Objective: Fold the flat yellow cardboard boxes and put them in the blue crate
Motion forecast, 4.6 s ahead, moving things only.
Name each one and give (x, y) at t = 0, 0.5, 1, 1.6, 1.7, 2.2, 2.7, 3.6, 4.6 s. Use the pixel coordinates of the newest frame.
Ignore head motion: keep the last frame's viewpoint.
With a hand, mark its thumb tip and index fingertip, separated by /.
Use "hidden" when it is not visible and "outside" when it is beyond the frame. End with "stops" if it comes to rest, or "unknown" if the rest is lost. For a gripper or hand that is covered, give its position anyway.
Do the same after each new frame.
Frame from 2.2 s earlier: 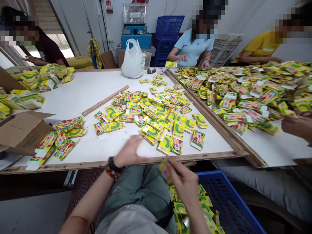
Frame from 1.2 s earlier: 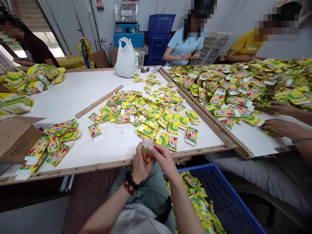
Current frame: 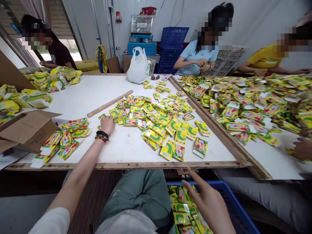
yellow cardboard box: (105, 132) (105, 132) (105, 132) (105, 132) (105, 132) (105, 132) (105, 132) (105, 132) (146, 159)
yellow cardboard box: (112, 120) (150, 153) (152, 161) (152, 162) (152, 161) (198, 215) hidden hidden hidden
yellow cardboard box: (132, 122) (132, 122) (132, 122) (132, 122) (132, 122) (139, 127) (156, 160) (158, 159) hidden
left hand: (118, 125)/(118, 120) (139, 149)/(136, 136) (157, 163)/(149, 154) (160, 165)/(153, 156) (158, 164)/(153, 156) (139, 130)/(139, 123) (156, 166)/(143, 149) (160, 170)/(153, 156) (147, 169)/(145, 146)
right hand: (182, 182)/(184, 169) (152, 155)/(152, 151) (154, 155)/(148, 152) (151, 156)/(148, 149) (148, 160)/(146, 149) (195, 190)/(194, 179) (157, 157)/(147, 153) (152, 159)/(150, 151) unknown

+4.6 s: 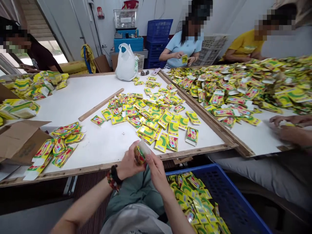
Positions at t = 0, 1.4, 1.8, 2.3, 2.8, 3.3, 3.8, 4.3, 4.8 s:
yellow cardboard box: (97, 120) (100, 125) (145, 155) (154, 156) (152, 152) hidden hidden hidden hidden
yellow cardboard box: hidden (172, 142) (172, 142) (172, 142) (172, 142) (175, 139) (156, 154) (154, 157) (153, 155)
left hand: (143, 163)/(138, 142) (102, 129)/(106, 122) (151, 164)/(144, 146) (160, 166)/(153, 148) (160, 165)/(154, 149) (163, 156)/(161, 149) (164, 162)/(155, 149) (158, 161)/(150, 151) (159, 159)/(152, 149)

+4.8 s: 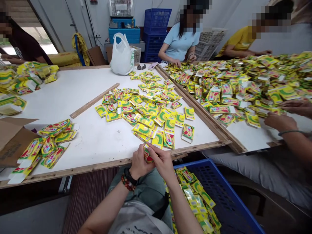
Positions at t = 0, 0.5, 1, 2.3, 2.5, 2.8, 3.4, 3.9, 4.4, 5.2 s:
yellow cardboard box: (148, 155) (177, 171) hidden hidden hidden hidden hidden hidden hidden hidden
yellow cardboard box: (142, 129) (142, 129) (145, 128) (147, 155) (145, 153) (184, 173) hidden hidden hidden hidden
yellow cardboard box: (141, 136) (145, 137) (132, 143) (132, 143) (132, 143) (134, 144) (146, 147) (147, 151) (148, 154) hidden
left hand: (155, 158)/(148, 147) (151, 148)/(155, 138) (147, 130)/(151, 125) (153, 160)/(146, 147) (152, 156)/(148, 148) (132, 152)/(134, 138) (150, 151)/(144, 138) (151, 157)/(141, 141) (153, 160)/(147, 148) (151, 160)/(151, 157)
right hand: (148, 149)/(145, 143) (178, 159)/(176, 151) (180, 160)/(180, 151) (147, 152)/(144, 146) (140, 156)/(138, 142) (173, 166)/(173, 156) (145, 153)/(148, 135) (152, 146)/(148, 141) (144, 155)/(143, 146) (194, 150)/(195, 141)

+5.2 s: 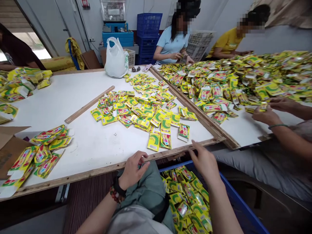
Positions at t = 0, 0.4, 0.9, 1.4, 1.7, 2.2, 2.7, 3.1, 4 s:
yellow cardboard box: (183, 133) (177, 131) (142, 151) (143, 156) (144, 155) (147, 160) hidden hidden hidden
yellow cardboard box: hidden hidden hidden hidden hidden (177, 136) (167, 142) (150, 156) (152, 152)
left hand: (148, 162)/(148, 159) (156, 163)/(154, 151) (149, 155)/(136, 141) (150, 160)/(143, 149) (151, 159)/(144, 144) (155, 167)/(148, 147) (156, 150)/(148, 138) (155, 161)/(145, 144) (157, 159)/(150, 147)
right hand: (190, 150)/(190, 140) (179, 131)/(178, 130) (145, 148)/(144, 150) (147, 153)/(144, 144) (145, 149)/(142, 142) (152, 160)/(146, 153) (165, 142)/(166, 130) (153, 148)/(147, 146) (148, 155)/(146, 143)

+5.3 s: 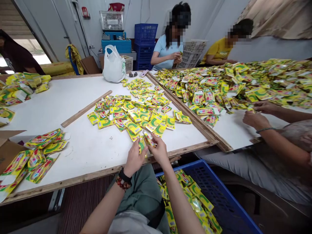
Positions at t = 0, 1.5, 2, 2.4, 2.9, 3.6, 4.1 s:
yellow cardboard box: (149, 142) (145, 159) (144, 155) (143, 159) (152, 163) hidden hidden
yellow cardboard box: hidden (132, 128) (132, 128) (132, 128) (132, 128) (133, 128) (139, 154)
left hand: (146, 147)/(142, 139) (151, 164)/(144, 150) (148, 162)/(145, 155) (149, 163)/(144, 156) (159, 175)/(153, 155) (122, 141)/(125, 133) (146, 156)/(133, 143)
right hand: (149, 146)/(150, 134) (145, 153)/(143, 148) (141, 160)/(141, 146) (141, 158)/(139, 148) (158, 160)/(159, 150) (131, 131)/(134, 124) (144, 157)/(137, 151)

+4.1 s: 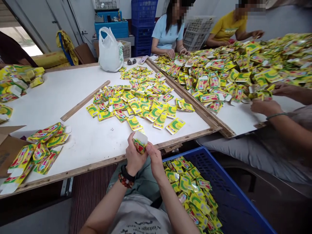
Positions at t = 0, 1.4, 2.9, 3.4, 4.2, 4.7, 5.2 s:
yellow cardboard box: (140, 136) (140, 136) (142, 144) (144, 147) (138, 142) hidden hidden
yellow cardboard box: (140, 143) (151, 146) hidden hidden hidden hidden hidden
yellow cardboard box: (135, 124) (135, 124) (135, 124) (135, 124) (135, 124) (136, 128) (136, 144)
left hand: (148, 145)/(134, 133) (150, 151)/(150, 143) (150, 156)/(139, 132) (147, 152)/(140, 142) (144, 151)/(139, 138) (135, 131)/(139, 132) (143, 149)/(132, 137)
right hand: (146, 146)/(138, 141) (145, 152)/(142, 141) (144, 149)/(137, 138) (147, 145)/(147, 133) (136, 147)/(133, 141) (147, 143)/(147, 127) (141, 147)/(133, 143)

